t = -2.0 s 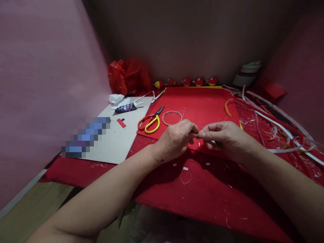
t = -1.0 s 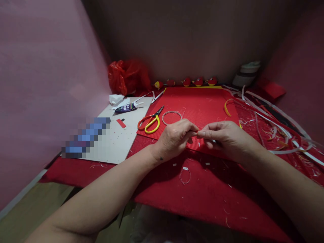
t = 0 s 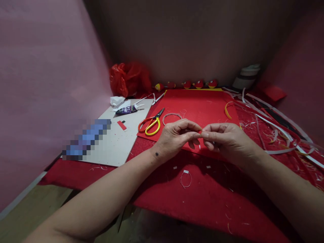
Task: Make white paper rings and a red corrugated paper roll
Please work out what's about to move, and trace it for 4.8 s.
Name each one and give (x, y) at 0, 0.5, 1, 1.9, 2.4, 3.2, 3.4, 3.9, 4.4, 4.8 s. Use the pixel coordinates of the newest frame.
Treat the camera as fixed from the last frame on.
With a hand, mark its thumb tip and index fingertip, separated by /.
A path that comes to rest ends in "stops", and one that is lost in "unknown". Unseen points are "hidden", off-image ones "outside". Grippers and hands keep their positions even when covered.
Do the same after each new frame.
left hand: (202, 135)/(203, 133) (200, 134)/(200, 135) (194, 135)/(196, 137) (195, 135)/(196, 138) (200, 134)/(201, 134) (197, 135)/(198, 137) (198, 133)/(199, 135) (193, 134)/(194, 137) (199, 134)/(201, 133) (195, 134)/(196, 136)
right hand: (201, 134)/(205, 140) (200, 135)/(204, 142) (198, 135)/(210, 145) (198, 136)/(207, 144) (201, 133)/(205, 140) (199, 134)/(206, 142) (201, 134)/(203, 139) (198, 135)/(206, 143) stops

